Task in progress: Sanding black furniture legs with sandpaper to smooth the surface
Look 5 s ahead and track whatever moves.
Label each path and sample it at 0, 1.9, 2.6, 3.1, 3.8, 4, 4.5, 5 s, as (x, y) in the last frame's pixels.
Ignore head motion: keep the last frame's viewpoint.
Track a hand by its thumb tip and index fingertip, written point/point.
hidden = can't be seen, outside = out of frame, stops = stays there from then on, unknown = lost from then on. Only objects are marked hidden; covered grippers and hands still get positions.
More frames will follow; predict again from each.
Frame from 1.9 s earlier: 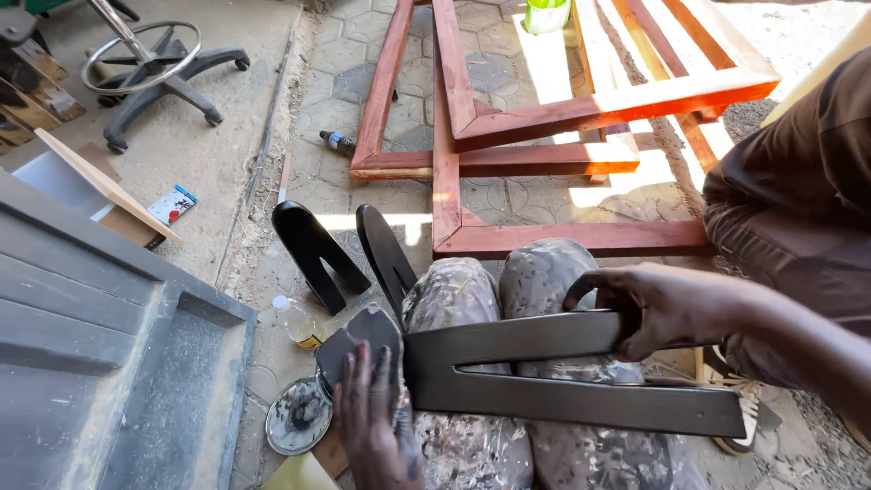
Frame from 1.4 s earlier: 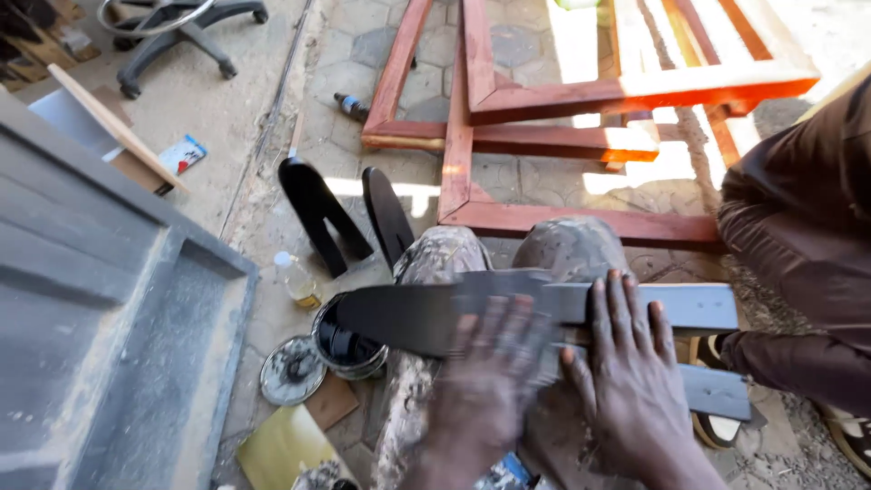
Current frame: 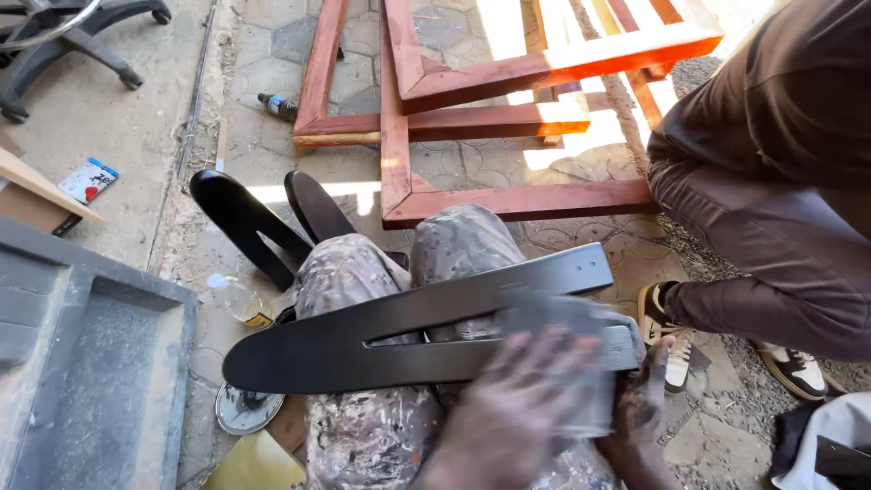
black forked wooden furniture leg: (429, 331) (431, 346) (470, 329) (395, 349) (408, 359) (455, 341) stops
dark gray sandpaper sheet: (558, 361) (504, 304) (395, 381) (451, 321) (516, 314) (352, 344) (297, 359) (280, 367)
left hand: (548, 399)/(589, 356) (520, 345)/(534, 291) (383, 420)/(390, 394) (436, 366)/(460, 309) (485, 347)/(508, 299) (327, 387)/(360, 333) (314, 421)/(309, 350) (291, 417)/(283, 351)
right hand: (580, 367)/(612, 320) (616, 285)/(591, 255) (437, 382)/(443, 371) (573, 289)/(605, 252) (563, 301)/(592, 263) (530, 313)/(590, 255) (494, 332)/(532, 261) (502, 383)/(540, 299)

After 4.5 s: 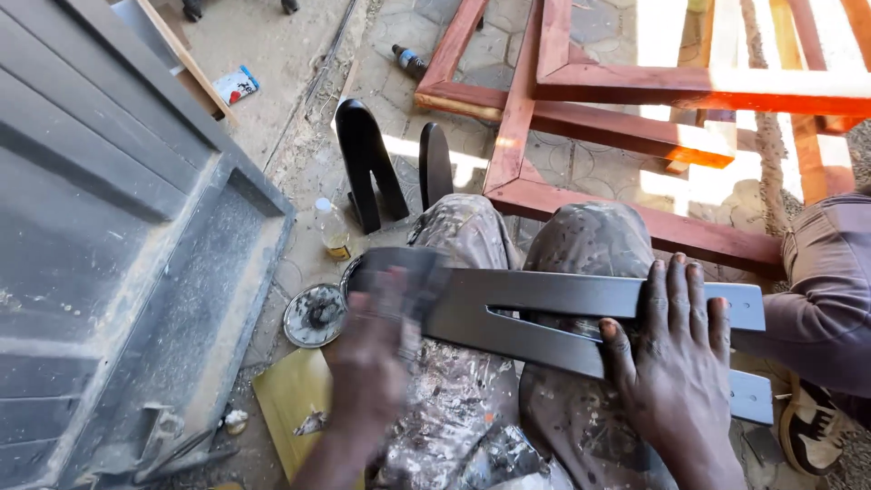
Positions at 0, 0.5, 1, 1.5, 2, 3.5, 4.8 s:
black forked wooden furniture leg: (551, 320) (558, 324) (543, 327) (549, 302) (528, 284) (482, 301) (499, 291)
dark gray sandpaper sheet: (401, 293) (384, 294) (722, 414) (468, 359) (486, 352) (600, 330) (342, 344)
left hand: (399, 354)/(418, 287) (379, 344)/(394, 280) (707, 450)/(743, 415) (456, 402)/(489, 362) (476, 387)/(509, 349) (580, 351)/(615, 318) (334, 375)/(349, 331)
right hand: (605, 325)/(665, 267) (598, 377)/(664, 308) (855, 413)/(763, 342) (811, 282)/(712, 233) (795, 291)/(692, 235) (797, 312)/(694, 242) (536, 345)/(579, 278)

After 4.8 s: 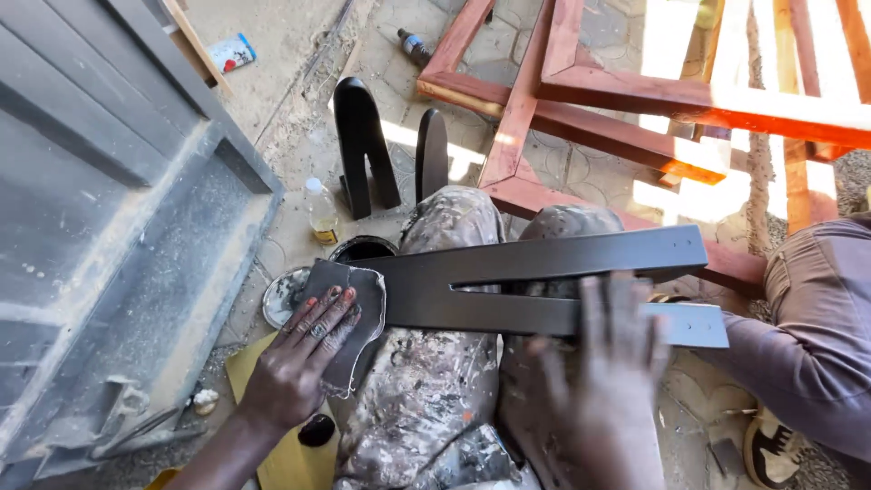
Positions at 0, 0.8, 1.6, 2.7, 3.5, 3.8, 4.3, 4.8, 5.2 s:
black forked wooden furniture leg: (510, 286) (560, 286) (534, 280) (527, 299) (532, 288) (535, 293) (530, 277) (556, 289) (552, 307)
dark gray sandpaper sheet: (343, 320) (535, 284) (461, 259) (372, 290) (282, 277) (332, 275) (352, 260) (256, 269) (318, 186)
left hand: (331, 351)/(351, 307) (514, 309)/(547, 282) (436, 293)/(493, 252) (374, 329)/(379, 272) (272, 302)/(278, 283) (326, 312)/(348, 259) (344, 293)/(365, 255) (265, 271)/(266, 282) (295, 218)/(325, 245)
right hand: (541, 344)/(594, 283) (612, 332)/(646, 278) (598, 365)/(663, 311) (482, 332)/(505, 264) (517, 307)/(562, 246) (445, 357)/(487, 276) (590, 311)/(640, 260) (704, 278)/(789, 267) (737, 362)/(720, 322)

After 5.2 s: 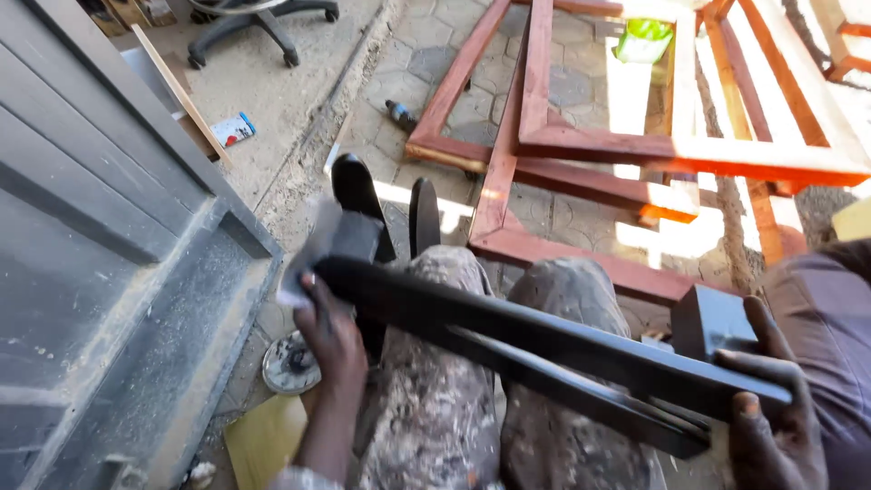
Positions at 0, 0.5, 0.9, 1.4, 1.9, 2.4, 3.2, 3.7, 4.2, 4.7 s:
black forked wooden furniture leg: (558, 351) (565, 375) (573, 369) (553, 367) (569, 380) (562, 381) (548, 378) (534, 374) (541, 368) (551, 369)
dark gray sandpaper sheet: (331, 248) (495, 331) (445, 294) (429, 287) (518, 351) (492, 335) (437, 314) (290, 263) (360, 258) (438, 309)
left hand: (311, 279)/(339, 302) (498, 377)/(504, 345) (464, 339)/(482, 291) (407, 349)/(431, 289) (498, 359)/(518, 337) (479, 368)/(507, 321) (414, 324)/(420, 307) (281, 282)/(300, 298) (357, 288)/(378, 260) (415, 316)/(423, 294)
right hand: (738, 397)/(717, 358) (736, 434)/(760, 392) (758, 451)/(721, 431) (768, 420)/(764, 404) (709, 434)/(722, 416) (595, 422)/(629, 334) (482, 356)/(495, 319) (467, 348)/(496, 354) (471, 355)/(472, 351) (489, 352)/(498, 358)

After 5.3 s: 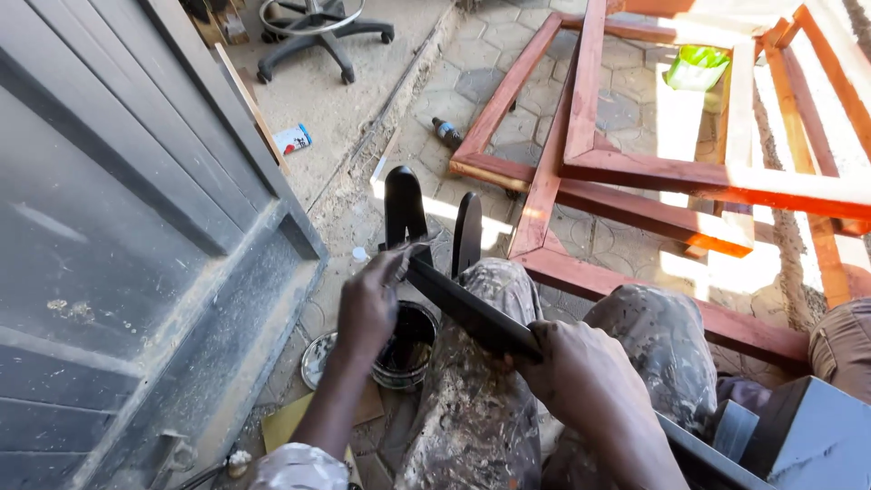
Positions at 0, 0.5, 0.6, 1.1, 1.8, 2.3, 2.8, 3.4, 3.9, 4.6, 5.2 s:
black forked wooden furniture leg: (599, 384) (601, 380) (598, 380) (596, 387) (588, 392) (592, 392) (590, 399) (585, 395) (577, 393) (590, 386) (599, 392)
dark gray sandpaper sheet: (406, 255) (408, 250) (399, 246) (432, 277) (383, 263) (415, 276) (407, 283) (413, 284) (414, 288) (398, 255) (417, 302)
left hand: (390, 276)/(401, 253) (399, 272)/(405, 253) (390, 261)/(397, 283) (410, 296)/(429, 266) (383, 284)/(390, 288) (397, 288)/(403, 289) (389, 296)/(395, 292) (387, 294)/(398, 293) (404, 313)/(415, 310) (384, 294)/(398, 261) (401, 310)/(408, 317)
right hand: (531, 365)/(540, 367) (529, 364)/(539, 364) (532, 366)/(543, 363) (527, 369)/(536, 359) (522, 370)/(537, 362) (529, 371)/(537, 361) (517, 371)/(534, 361) (514, 366)/(533, 364) (507, 354)/(529, 360) (512, 370)/(534, 365) (523, 370)/(535, 362)

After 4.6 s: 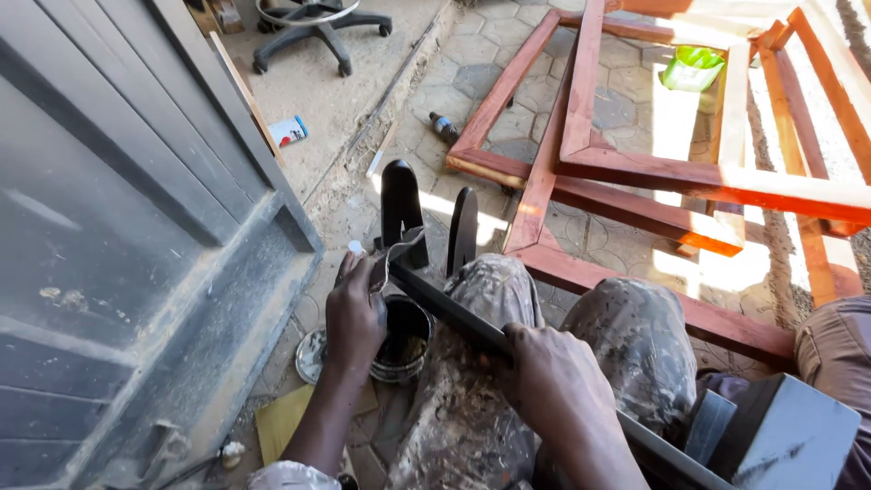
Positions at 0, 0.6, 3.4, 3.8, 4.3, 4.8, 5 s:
black forked wooden furniture leg: (578, 388) (587, 394) (580, 350) (588, 370) (571, 373) (564, 387) (581, 384)
dark gray sandpaper sheet: (391, 259) (410, 305) (397, 306) (371, 272) (360, 286) (603, 384) (571, 356)
left hand: (377, 297)/(391, 264) (394, 313)/(401, 320) (380, 324)/(384, 291) (370, 301)/(383, 293) (358, 325)/(379, 370) (597, 373)/(615, 362) (561, 367)/(597, 344)
right hand: (502, 372)/(524, 368) (512, 373)/(525, 365) outside (863, 420)/(851, 420) (560, 383)/(585, 342) (651, 412)/(666, 375) (693, 402)/(676, 376)

